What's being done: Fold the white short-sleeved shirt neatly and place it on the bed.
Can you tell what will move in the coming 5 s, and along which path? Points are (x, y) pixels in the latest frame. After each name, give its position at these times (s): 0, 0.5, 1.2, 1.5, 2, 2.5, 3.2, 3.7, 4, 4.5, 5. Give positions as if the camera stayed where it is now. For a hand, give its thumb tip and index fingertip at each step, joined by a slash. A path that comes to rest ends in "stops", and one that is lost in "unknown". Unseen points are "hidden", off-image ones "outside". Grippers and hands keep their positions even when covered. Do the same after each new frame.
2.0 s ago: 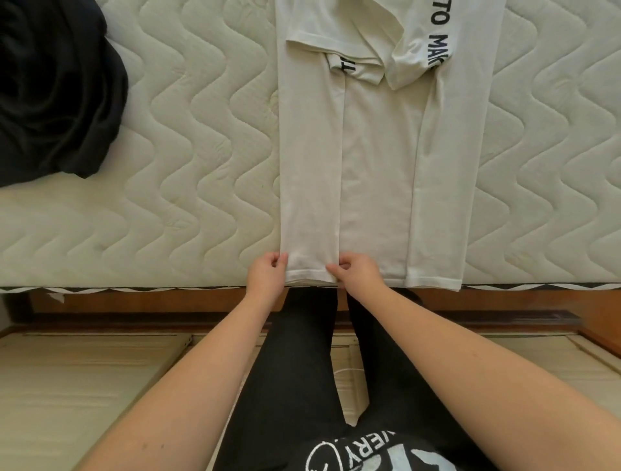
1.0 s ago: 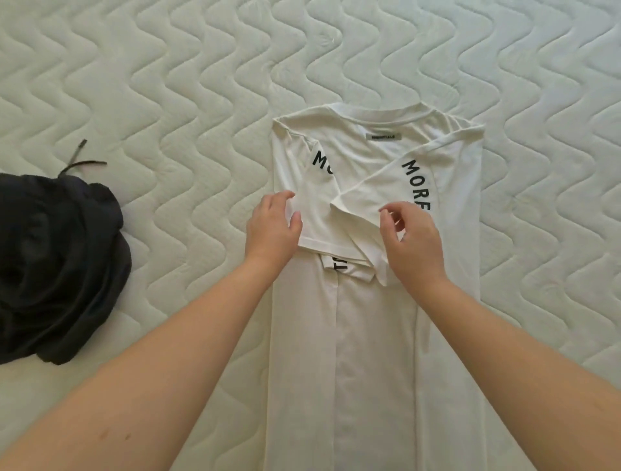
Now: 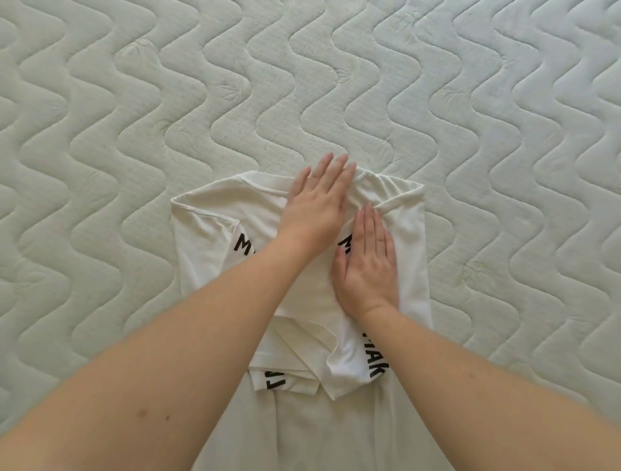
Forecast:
white short-sleeved shirt with black lettering: (315, 359) (321, 340) (317, 335) (315, 342) (318, 342) (309, 353) (319, 370) (327, 380) (327, 381) (327, 384) (323, 378)
left hand: (343, 194)/(349, 164) (357, 199)/(365, 165) (361, 216)/(366, 171) (352, 215)/(364, 170) (360, 215)/(364, 169) (360, 215)/(365, 170) (296, 276)/(283, 266) (371, 339)/(382, 309) (347, 342)/(316, 317) (341, 339)/(321, 307) (360, 361)/(334, 345)
right hand: (343, 246)/(363, 212) (392, 198)/(397, 185) (417, 185)/(424, 182) (401, 209)/(414, 210) (425, 174)/(443, 176) (365, 272)/(376, 235) (394, 266)/(396, 237) (414, 297)/(401, 289) (359, 306)/(370, 307) (382, 276)/(374, 285) (384, 293)/(378, 299)

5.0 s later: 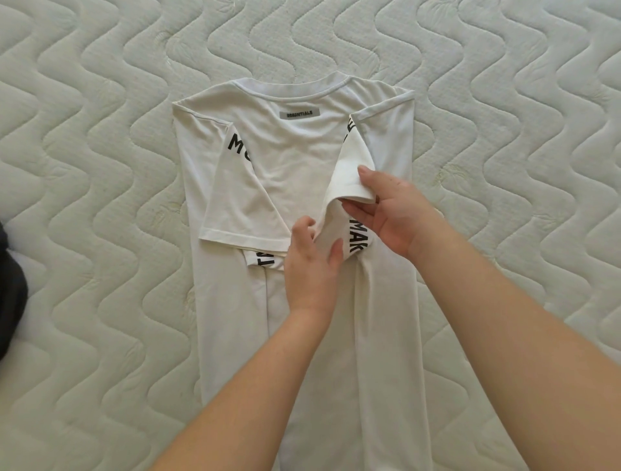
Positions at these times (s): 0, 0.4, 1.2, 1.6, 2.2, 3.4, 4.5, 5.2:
white short-sleeved shirt with black lettering: (310, 277) (315, 275) (308, 252) (304, 239) (301, 224) (317, 262) (303, 327) outside
left hand: (338, 239)/(314, 222) (303, 251)/(301, 230) (353, 205)/(351, 172) (365, 182)/(363, 144) (359, 181)/(349, 141) (363, 172)/(353, 134) outside outside
right hand: (356, 170)/(352, 177) (364, 226)/(385, 236) (381, 104)/(397, 100) (400, 126)/(411, 126) (404, 88)/(419, 82) (391, 267)/(411, 258) outside outside

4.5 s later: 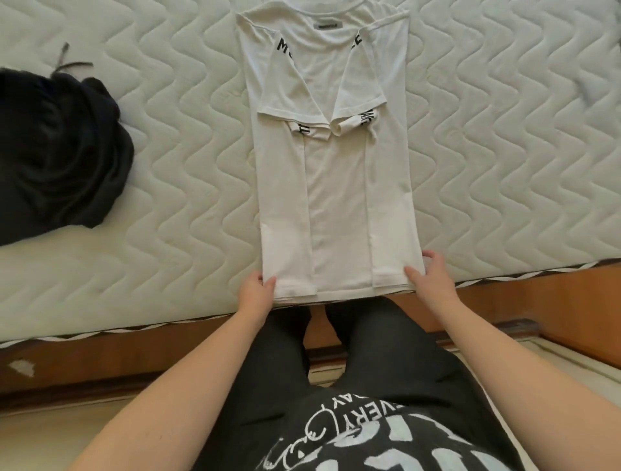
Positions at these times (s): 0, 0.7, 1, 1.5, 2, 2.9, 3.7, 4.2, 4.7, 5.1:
white short-sleeved shirt with black lettering: (335, 160) (329, 158) (327, 159) (341, 221) (344, 194) (332, 203) (337, 106) (334, 50) (332, 101) (332, 102)
left hand: (273, 277)/(270, 276) (223, 251)/(237, 231) (211, 242)/(221, 233) (219, 264)/(235, 256) (253, 184)/(272, 188) (294, 125)/(281, 112) (269, 38)/(260, 38) (248, 79)/(264, 74) (282, 200)/(275, 191) (274, 147)/(262, 166)
right hand: (408, 266)/(418, 253) (460, 254)/(430, 228) (467, 239)/(460, 222) (533, 290)/(513, 288) (466, 190)/(449, 186) (369, 130)/(379, 116) (420, 41)/(431, 35) (417, 82)/(406, 70) (376, 179)/(379, 176) (373, 158)/(376, 173)

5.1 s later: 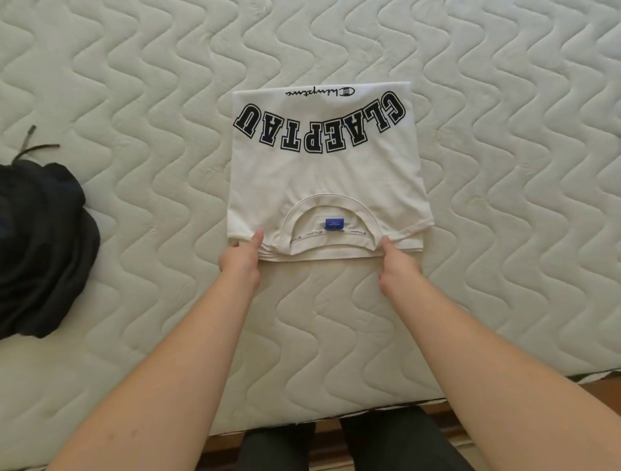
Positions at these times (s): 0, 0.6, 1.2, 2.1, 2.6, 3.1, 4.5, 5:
white short-sleeved shirt with black lettering: (327, 173) (332, 176) (386, 220) (403, 226) (395, 216) (401, 219) hidden hidden
left hand: (261, 228)/(249, 245) (275, 246)/(266, 243) (416, 323)/(420, 331) (453, 230)/(473, 207) (452, 195)/(461, 168) (453, 193)/(454, 179) unknown
right hand: (380, 235)/(384, 251) (383, 239)/(386, 247) (480, 230)/(485, 232) (374, 332)/(379, 329) (363, 302)/(362, 305) (396, 298)/(388, 298) unknown

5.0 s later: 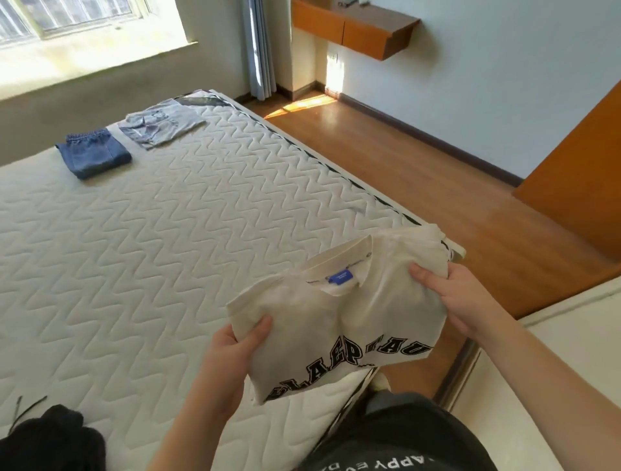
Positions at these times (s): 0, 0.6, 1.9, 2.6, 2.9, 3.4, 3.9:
white short-sleeved shirt with black lettering: (340, 313) (411, 214) (486, 165) (482, 130) (514, 103) (541, 81) (504, 72)
left hand: (269, 322)/(276, 319) (365, 212)/(364, 224) (463, 165)/(453, 169) (464, 125)/(450, 138) (499, 96)/(485, 107) (528, 72)/(515, 82) (489, 68)/(478, 78)
right hand: (410, 265)/(401, 263) (453, 186)/(441, 194) (517, 149)/(508, 157) (499, 115)/(496, 116) (534, 93)/(527, 97) (556, 73)/(549, 78) (513, 64)/(511, 64)

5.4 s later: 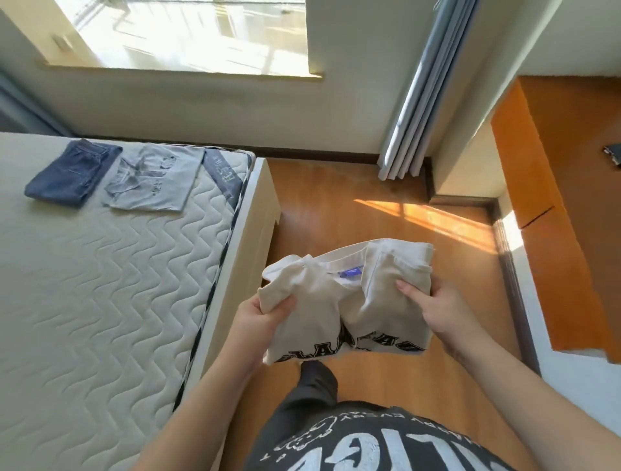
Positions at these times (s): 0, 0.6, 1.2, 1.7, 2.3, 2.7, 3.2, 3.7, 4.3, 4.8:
white short-sleeved shirt with black lettering: (347, 301) (277, 161) (244, 103) (181, 106) (161, 107) (154, 110) (141, 139) (148, 162) (159, 177) (162, 178)
left hand: (293, 297)/(294, 292) (236, 174)/(236, 169) (213, 121)/(211, 122) (158, 134)/(158, 144) (141, 132)/(146, 138) (136, 127)/(133, 133) (121, 162)/(109, 158) (111, 191)/(103, 185) (101, 202)/(102, 205) (104, 207)/(107, 215)
right hand: (397, 280)/(394, 277) (314, 142)/(313, 137) (260, 76)/(258, 77) (192, 74)/(186, 71) (170, 84)/(168, 85) (164, 92)/(161, 95) (149, 120)/(141, 118) (140, 135)/(137, 136) (134, 144)/(136, 146) (142, 146)/(144, 140)

